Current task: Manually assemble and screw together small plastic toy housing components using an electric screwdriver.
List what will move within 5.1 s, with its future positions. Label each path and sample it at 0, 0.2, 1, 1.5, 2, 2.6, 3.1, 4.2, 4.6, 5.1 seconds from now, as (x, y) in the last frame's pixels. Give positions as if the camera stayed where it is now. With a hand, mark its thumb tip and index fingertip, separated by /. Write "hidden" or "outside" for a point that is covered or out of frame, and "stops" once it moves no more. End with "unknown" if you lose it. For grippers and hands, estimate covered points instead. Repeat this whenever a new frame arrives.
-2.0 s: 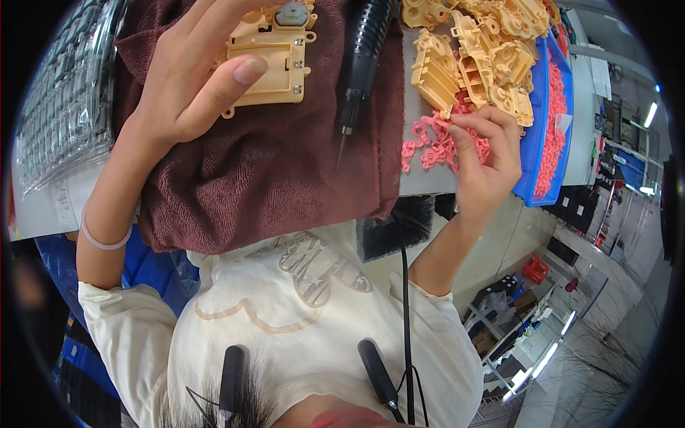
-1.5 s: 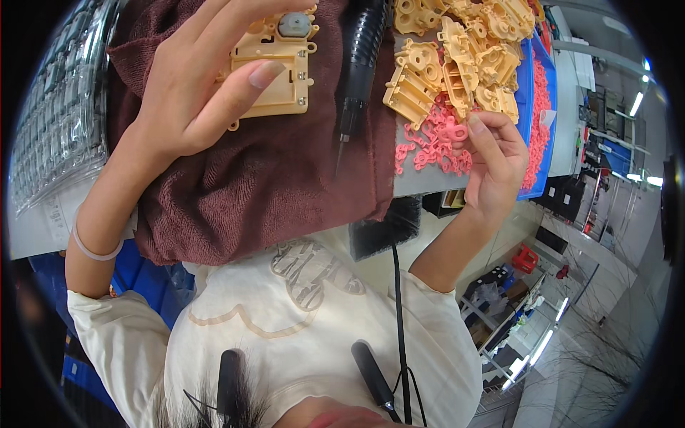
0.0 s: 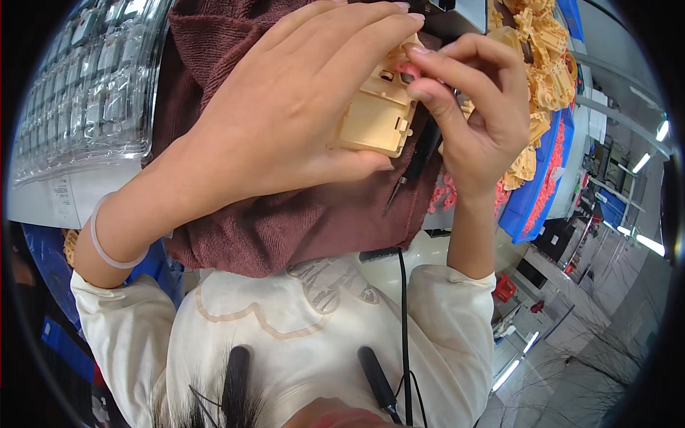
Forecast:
yellow plastic toy housing: (377, 109) (377, 108) (376, 117) (390, 121) (385, 128) (373, 109) (380, 118) (390, 138) stops
small pink plastic link: (410, 71) (415, 67) (414, 72) (423, 83) (426, 91) (409, 64) (407, 66) (412, 79) hidden hidden
black electric screwdriver: (424, 148) (424, 148) (424, 148) (424, 148) (441, 110) (462, 112) (640, 146) hidden hidden hidden
left hand: (386, 150)/(417, 25) (382, 149)/(425, 28) (389, 139)/(449, 43) (400, 165)/(505, 81) (377, 158)/(453, 93) (414, 74)/(419, 46) (403, 74)/(402, 50) (395, 86)/(407, 61) (415, 93)/(419, 65) (402, 90)/(410, 65)
right hand: (403, 86)/(416, 51) (397, 91)/(418, 46) (403, 81)/(425, 51) (455, 93)/(474, 73) (415, 112)/(464, 69) (452, 114)/(487, 80) unknown

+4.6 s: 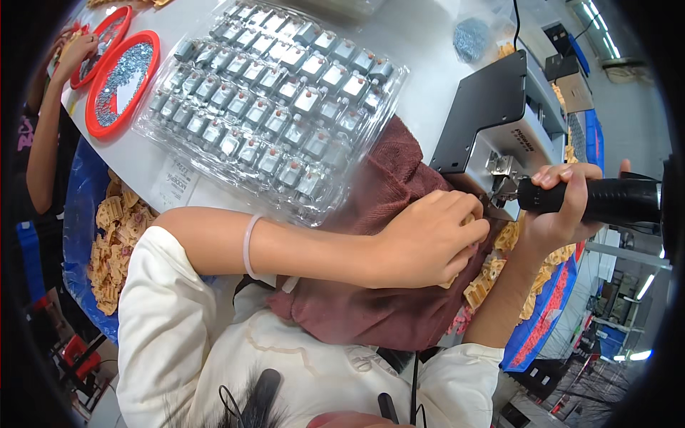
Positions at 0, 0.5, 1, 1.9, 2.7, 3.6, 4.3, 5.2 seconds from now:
black electric screwdriver: (591, 199) (599, 207) (590, 247) (582, 258) (579, 258) (568, 261) (564, 267) (579, 207)
right hand: (580, 175)/(620, 162) (583, 171)/(621, 179) (599, 231)/(626, 213) (571, 239)/(617, 231) (570, 241)/(618, 230) (572, 261)/(606, 230) (575, 271)/(619, 239) (613, 193)/(629, 187)

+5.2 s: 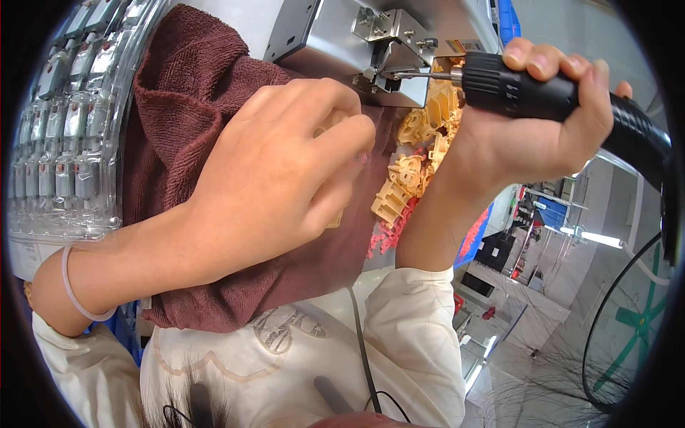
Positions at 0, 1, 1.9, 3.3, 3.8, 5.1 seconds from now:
yellow plastic toy housing: (335, 214) hidden (338, 218) hidden hidden (349, 175)
black electric screwdriver: (562, 98) (546, 92) (565, 125) (530, 187) (507, 194) (545, 293)
right hand: (600, 87)/(615, 85) (576, 74)/(607, 60) (593, 95)/(609, 99) (586, 192)/(576, 130) (576, 201)/(547, 167) (542, 241)/(573, 197)

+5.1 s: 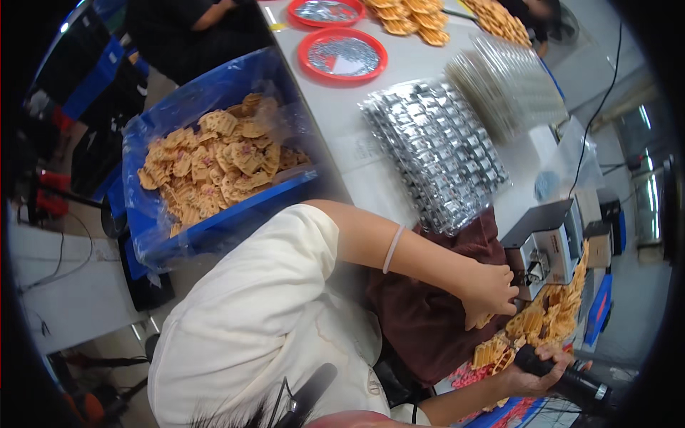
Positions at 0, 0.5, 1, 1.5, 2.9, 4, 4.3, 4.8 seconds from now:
black electric screwdriver: (562, 377) (530, 387) (515, 329) (507, 316) stops
yellow plastic toy housing: hidden hidden hidden (533, 316) (490, 293) (495, 299) (486, 303) (485, 302)
small silver motor: hidden hidden hidden hidden hidden (512, 276) (505, 281) (496, 288)
left hand: (462, 329)/(503, 303) (290, 173)/(280, 125) (373, 231)/(391, 203) (411, 252)/(428, 251) (454, 142)/(464, 131) (507, 262)/(525, 267) (490, 279)/(504, 290) (485, 284)/(501, 288)
right hand: (563, 363)/(585, 355) (559, 380)/(549, 381) (503, 326)/(533, 320) (523, 333)/(539, 323) (491, 312)/(499, 304) (495, 340)/(502, 334) (489, 363)/(497, 357) (483, 377)/(491, 372)

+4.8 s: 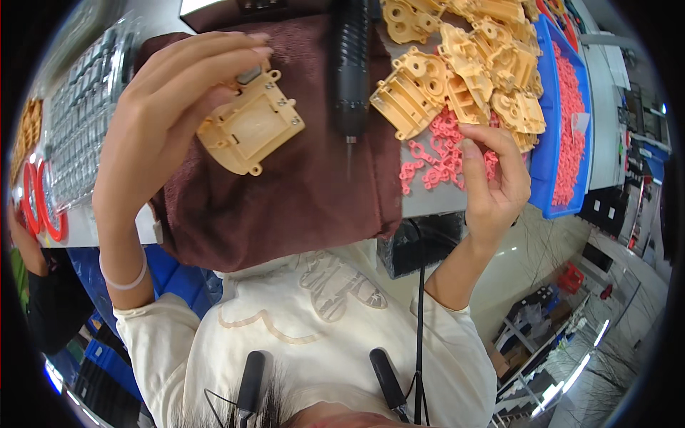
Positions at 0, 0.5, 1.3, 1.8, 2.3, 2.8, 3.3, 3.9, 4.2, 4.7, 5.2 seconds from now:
black electric screwdriver: (351, 64) (351, 64) (351, 64) (351, 64) (351, 64) (351, 64) (387, 37) hidden outside outside outside
yellow plastic toy housing: (249, 120) (258, 116) (252, 95) (245, 99) (243, 99) (253, 99) (266, 106) (280, 117) (279, 129) stops
small silver motor: (249, 73) (266, 75) (274, 53) hidden hidden hidden hidden hidden hidden hidden hidden
small pink plastic link: hidden (425, 151) (303, 31) (268, 60) (274, 52) (276, 52) (280, 51) (288, 60) (288, 68) hidden hidden
left hand: (225, 103)/(255, 62) (258, 164)/(289, 54) (262, 136)/(268, 23) (265, 130)/(248, 11) (261, 132)/(248, 11) (277, 129)/(268, 15) (278, 67)/(284, 32) (281, 74)/(278, 48) (286, 79)/(275, 52) (290, 73)/(277, 45) (288, 72)/(275, 47)
right hand: (461, 144)/(463, 127) (423, 151)/(430, 142) (313, 34)/(298, 20) (285, 68)/(272, 52) (283, 61)/(291, 42) (348, 68)/(379, 26) (395, 60)/(426, 18) unknown

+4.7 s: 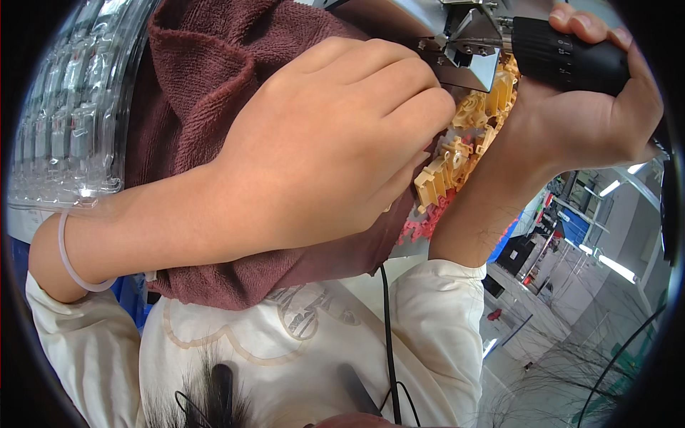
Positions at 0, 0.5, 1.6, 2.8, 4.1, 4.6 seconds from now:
black electric screwdriver: (589, 64) (594, 90) (581, 185) (575, 199) (561, 189) (611, 189)
left hand: (403, 144)/(425, 122) (402, 141)/(422, 122) (393, 135)/(419, 120) (398, 140)/(429, 126) (390, 136)/(435, 123) (390, 132)/(434, 120)
right hand: (637, 86)/(622, 56) (648, 113)/(632, 79) (630, 193)/(619, 171) (628, 227)/(617, 190) (612, 192)/(597, 148) (654, 203)/(658, 178)

